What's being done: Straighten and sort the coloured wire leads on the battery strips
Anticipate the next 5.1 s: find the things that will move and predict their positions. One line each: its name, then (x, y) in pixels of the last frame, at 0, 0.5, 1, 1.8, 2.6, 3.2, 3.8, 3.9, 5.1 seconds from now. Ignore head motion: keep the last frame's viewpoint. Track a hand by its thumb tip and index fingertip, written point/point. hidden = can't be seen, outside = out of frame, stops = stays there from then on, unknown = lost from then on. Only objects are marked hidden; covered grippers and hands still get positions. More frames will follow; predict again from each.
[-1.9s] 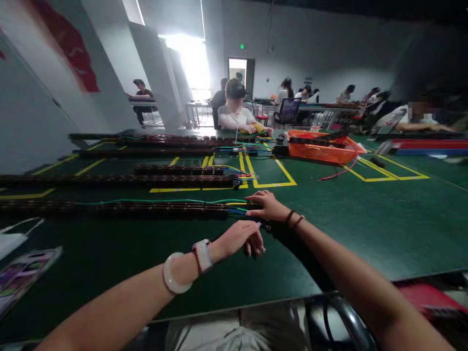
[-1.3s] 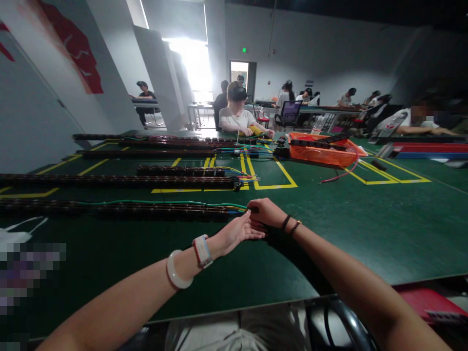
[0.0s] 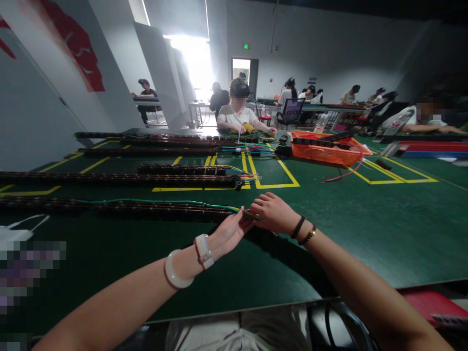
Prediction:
left hand: (245, 209)/(249, 209) (244, 207)/(249, 209) (247, 210)/(251, 210) (247, 209)/(253, 210) (248, 211)/(255, 212) (248, 211)/(254, 212) (248, 211)/(251, 213) (247, 211)/(252, 213) (248, 212)/(254, 218)
right hand: (252, 221)/(253, 214) (252, 216)/(252, 213) (257, 203)/(255, 200) (254, 204)/(251, 203) (256, 208)/(254, 209) (253, 208)/(252, 205) (256, 221)/(256, 216) (256, 220)/(257, 216) (252, 223)/(262, 228)

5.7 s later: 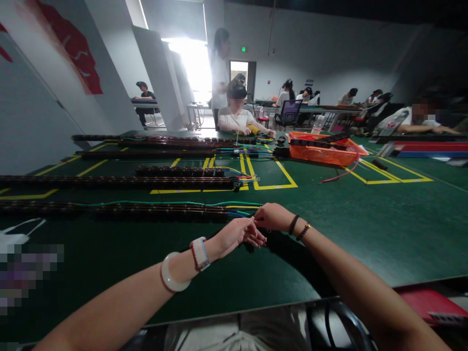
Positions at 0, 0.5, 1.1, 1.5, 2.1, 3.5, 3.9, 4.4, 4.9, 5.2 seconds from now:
left hand: (255, 219)/(257, 234) (257, 220)/(255, 239) (259, 223)/(255, 242) (248, 210)/(261, 218) (248, 213)/(258, 214) (244, 212)/(251, 212) stops
right hand: (252, 222)/(261, 225) (258, 195)/(259, 203) (245, 218)/(247, 215) (247, 213)/(251, 215) (246, 214)/(248, 218) (248, 220)/(249, 213) (249, 221)/(247, 213) (249, 215)/(249, 215) (257, 202)/(249, 206) (252, 208)/(246, 205)

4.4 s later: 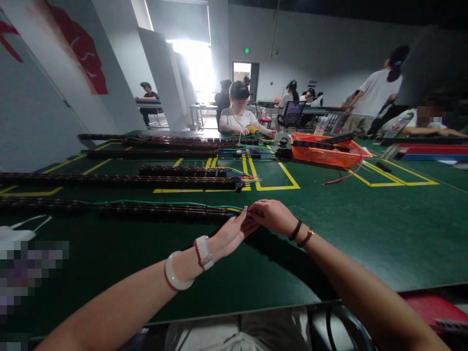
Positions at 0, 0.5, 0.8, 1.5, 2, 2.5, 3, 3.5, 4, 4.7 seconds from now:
left hand: (249, 210)/(254, 211) (250, 213)/(255, 212) (249, 213)/(254, 213) (249, 211)/(255, 213) (250, 212)/(257, 215) (250, 214)/(257, 216) (250, 213)/(257, 216) (249, 213)/(258, 220) (249, 214)/(257, 220) (260, 219)/(263, 241)
right hand: (251, 215)/(251, 215) (259, 203)/(251, 206) (254, 209)/(247, 205) (255, 215)/(259, 217) (253, 205)/(259, 207) (253, 216)/(264, 216) (256, 214)/(265, 216) (255, 216)/(261, 214) (254, 227)/(267, 225) (256, 226)/(262, 230)

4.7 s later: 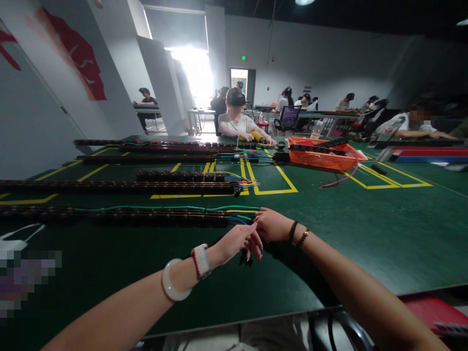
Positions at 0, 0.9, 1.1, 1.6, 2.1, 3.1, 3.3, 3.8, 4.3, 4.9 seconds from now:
left hand: (259, 224)/(261, 247) (258, 225)/(261, 247) (257, 222)/(266, 240) (246, 214)/(253, 217) (244, 212)/(247, 214) (245, 211)/(250, 214) (245, 210)/(251, 212) (246, 213)/(251, 214) (246, 214)/(252, 215) (248, 216)/(255, 217)
right hand: (254, 232)/(260, 235) (245, 222)/(248, 219) (246, 220)/(250, 221) (247, 219)/(252, 220) (245, 220)/(242, 217) (253, 224)/(253, 220) (255, 215)/(255, 213) (255, 213)/(248, 208) (254, 220)/(260, 218) (257, 210)/(255, 209)

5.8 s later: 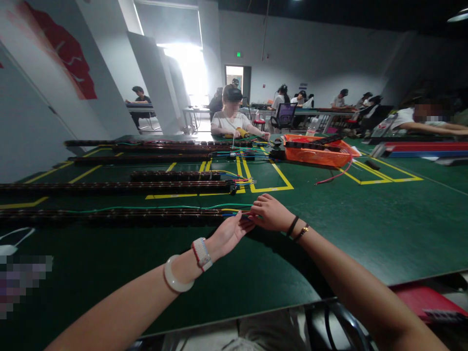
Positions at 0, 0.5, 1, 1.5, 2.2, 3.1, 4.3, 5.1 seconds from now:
left hand: (243, 213)/(250, 214) (244, 214)/(254, 219) (247, 219)/(257, 220) (249, 213)/(266, 233) (260, 225)/(268, 248) (250, 215)/(260, 228) (243, 213)/(248, 214) (243, 213)/(247, 214)
right hand: (249, 218)/(254, 217) (251, 216)/(256, 217) (247, 210)/(252, 216) (249, 218)/(258, 225) (247, 218)/(247, 205) (246, 217)/(244, 216) stops

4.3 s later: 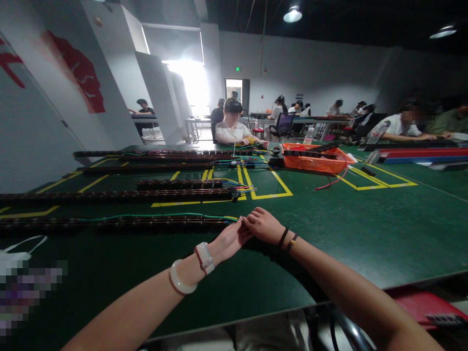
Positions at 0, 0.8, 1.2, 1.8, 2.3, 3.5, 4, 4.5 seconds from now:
bunch of coloured wire leads: (237, 219) (237, 220) (237, 219) (238, 220) (238, 219) (246, 222) stops
right hand: (247, 226)/(245, 223) (247, 226)/(246, 223) (246, 223)/(245, 222) (248, 226)/(242, 221) (247, 226)/(243, 221) (256, 211)/(254, 213) (253, 219)/(260, 220) (254, 216)/(261, 218)

